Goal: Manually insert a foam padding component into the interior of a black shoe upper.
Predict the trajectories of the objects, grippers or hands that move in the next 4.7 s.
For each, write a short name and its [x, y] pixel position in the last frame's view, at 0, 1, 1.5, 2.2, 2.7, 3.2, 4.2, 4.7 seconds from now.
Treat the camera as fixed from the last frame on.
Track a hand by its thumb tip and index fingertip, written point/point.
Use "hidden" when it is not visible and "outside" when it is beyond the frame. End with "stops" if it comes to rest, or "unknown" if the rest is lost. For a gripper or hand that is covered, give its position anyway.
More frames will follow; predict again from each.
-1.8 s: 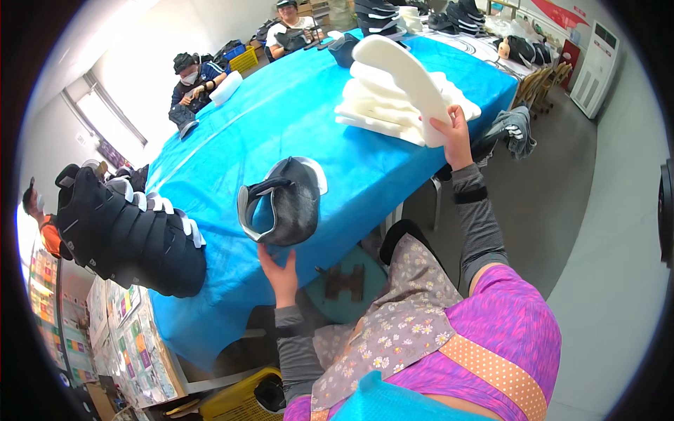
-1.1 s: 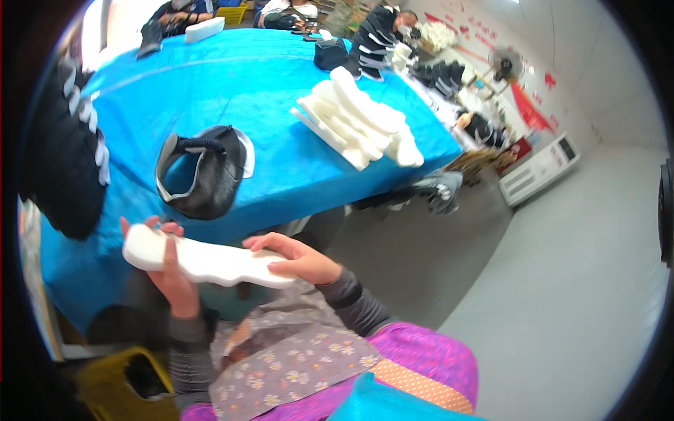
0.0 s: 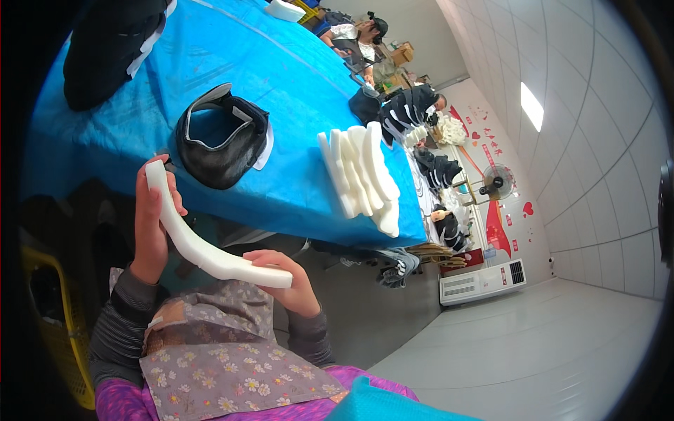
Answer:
white foam padding strip: [202, 254] [194, 260] [174, 253] [159, 261] [158, 262] [217, 226] [223, 205] [209, 214]
left hand: [151, 183]/[167, 152] [157, 182]/[167, 159] [137, 176]/[148, 162] [124, 181]/[134, 172] [126, 184]/[134, 175] [153, 184]/[149, 155] [206, 252]/[201, 197] [203, 252]/[203, 206]
right hand: [256, 280]/[256, 262] [245, 287]/[239, 267] [226, 282]/[223, 266] [213, 287]/[209, 274] [211, 287]/[208, 274] [276, 244]/[280, 228] [232, 255]/[249, 204] [212, 257]/[229, 205]

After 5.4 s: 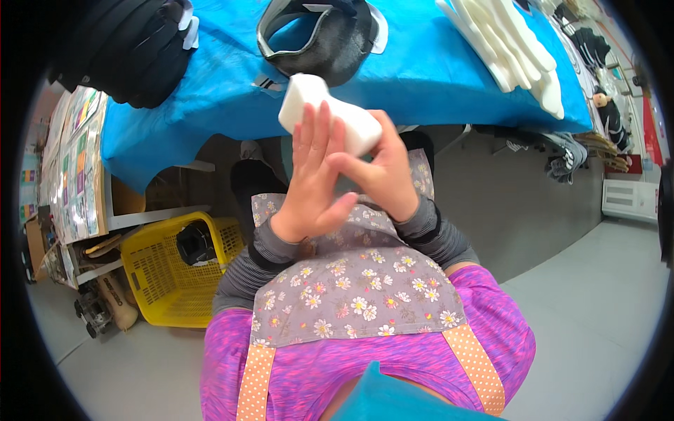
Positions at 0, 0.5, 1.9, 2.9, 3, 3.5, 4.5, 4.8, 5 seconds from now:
white foam padding strip: [324, 105] [416, 39] [325, 27] [311, 55] [311, 54] [309, 54] [291, 53] [280, 50] [278, 54]
black shoe upper: [321, 38] [321, 38] [332, 75] [324, 81] [324, 81] [325, 82] [320, 80] [321, 83] [322, 85]
left hand: [352, 186]/[331, 114] [272, 59]/[248, 52] [290, 71]/[266, 49] [296, 79]/[266, 47] [296, 78]/[265, 47] [296, 77]/[265, 46] [273, 52]/[257, 34] [257, 51]/[252, 36] [258, 53]/[251, 36]
right hand: [336, 152]/[348, 111] [451, 63]/[441, 35] [354, 10]/outside [338, 56]/[326, 24] [337, 56]/[326, 25] [333, 54]/[326, 22] [301, 48]/[298, 25] [297, 41]/[301, 19] [300, 46]/[297, 27]

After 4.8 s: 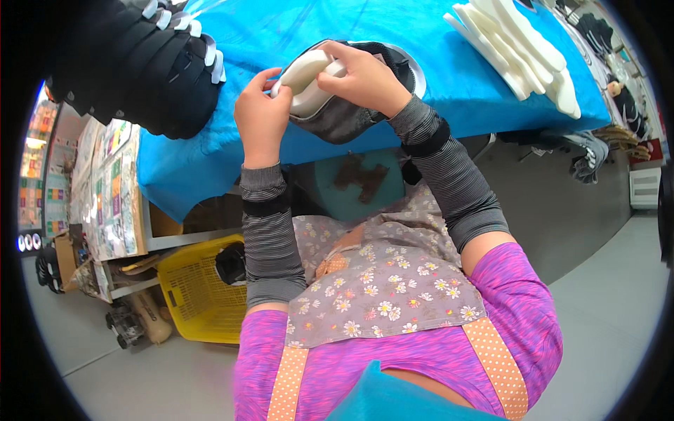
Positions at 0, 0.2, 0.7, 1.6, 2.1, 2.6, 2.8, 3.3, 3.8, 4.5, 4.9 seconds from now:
left hand: [284, 84]/[278, 69] [286, 86]/[277, 70] [290, 75]/[289, 63] [322, 52]/[316, 44] [313, 36]/[310, 34] [314, 48]/[308, 38] [296, 39]/[288, 13] [296, 118]/[301, 82] [298, 121]/[300, 106] [290, 97]/[286, 97] [294, 107]/[296, 96]
right hand: [321, 73]/[321, 51] [323, 78]/[318, 59] [317, 69]/[327, 71] [322, 62]/[330, 63] [321, 55]/[324, 48] [349, 75]/[325, 64] [339, 64]/[330, 48] [329, 67]/[320, 54] [332, 82]/[321, 73] [324, 75]/[327, 74] [333, 83]/[322, 76]

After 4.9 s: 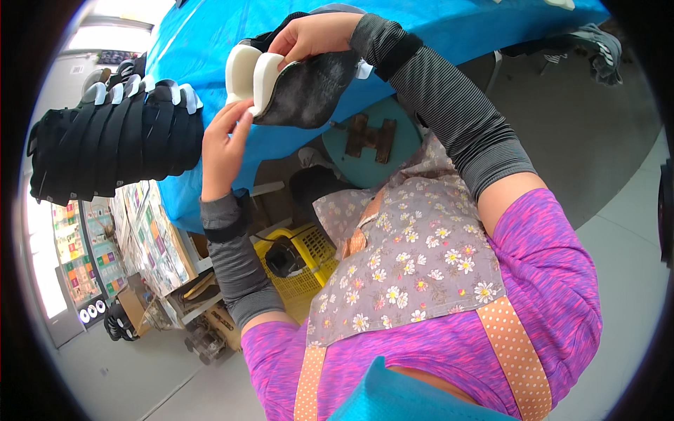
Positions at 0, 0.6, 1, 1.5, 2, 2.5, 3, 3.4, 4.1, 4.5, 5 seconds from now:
white foam padding strip: [252, 79] [254, 75] [255, 70] [255, 69] [252, 65] [256, 64] [252, 74] [240, 71] [252, 128] [234, 100] [233, 107]
black shoe upper: [307, 84] [312, 82] [315, 81] [320, 81] [323, 77] [320, 73] [314, 60] [311, 57] [285, 67] [283, 51] [289, 57]
left hand: [254, 108]/[253, 95] [278, 94]/[261, 78] [292, 88]/[269, 69] [299, 78]/[283, 75] [313, 68]/[295, 63] [320, 79]/[294, 51] [301, 91]/[280, 87] [294, 88]/[272, 64] [299, 94]/[294, 84] [286, 113]/[265, 106] [279, 115]/[268, 116]
right hand: [282, 66]/[273, 64] [283, 63]/[270, 61] [287, 64]/[273, 60] [298, 62]/[272, 61] [284, 45]/[266, 48] [287, 32]/[275, 45] outside/[338, 0] [342, 25]/[345, 30] [285, 142]/[298, 131] [310, 30]/[297, 48] [300, 85]/[312, 102]

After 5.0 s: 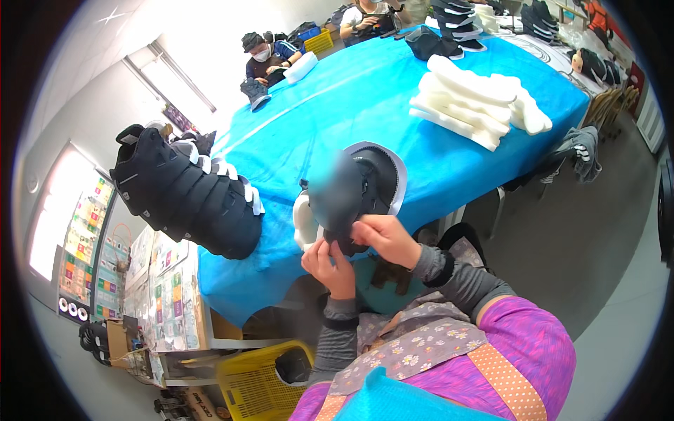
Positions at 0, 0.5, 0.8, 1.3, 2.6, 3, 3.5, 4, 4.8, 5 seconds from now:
white foam padding strip: [305, 223] [296, 220] [296, 229] hidden hidden hidden [361, 253] [380, 235] [358, 232] [362, 231]
black shoe upper: [352, 198] [345, 203] [345, 207] [336, 206] [352, 230] [360, 220] [364, 221] [379, 208] [352, 222] [356, 218]
left hand: [335, 240]/[328, 238] [325, 252]/[323, 254] [323, 262]/[326, 268] [276, 252]/[282, 250] [342, 290]/[334, 279] [314, 227]/[323, 221] [315, 239]/[319, 234] [310, 217]/[315, 208] [309, 270]/[321, 252] [329, 273]/[343, 261]
right hand: [359, 220]/[362, 234] [373, 211]/[373, 229] [370, 210]/[378, 233] [373, 207]/[381, 226] [394, 186]/[395, 200] [397, 182]/[398, 197] [394, 181]/[391, 190] stops

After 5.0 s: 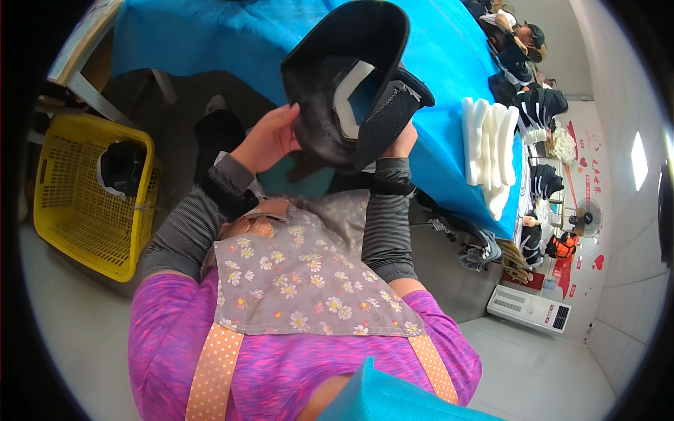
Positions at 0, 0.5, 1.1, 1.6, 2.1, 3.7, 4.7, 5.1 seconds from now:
white foam padding strip: [344, 101] [322, 97] [328, 102] [376, 74] [337, 92] [346, 191] [343, 113] [329, 112]
black shoe upper: [356, 88] [370, 86] [365, 84] [399, 80] [358, 74] [368, 194] [359, 134] [336, 122]
left hand: [290, 101]/[314, 105] [289, 91]/[264, 71] [390, 171]/[379, 165] [367, 145]/[377, 108] [347, 150]/[357, 127] [325, 221]/[336, 225] [334, 159]/[355, 152] [318, 136]/[346, 126]
right hand: [400, 105]/[390, 104] [402, 106]/[392, 104] [396, 110]/[378, 109] [412, 123]/[402, 136] [375, 97]/[376, 85] [415, 180]/[424, 156] [355, 178]/[361, 149] [335, 148]/[344, 131]

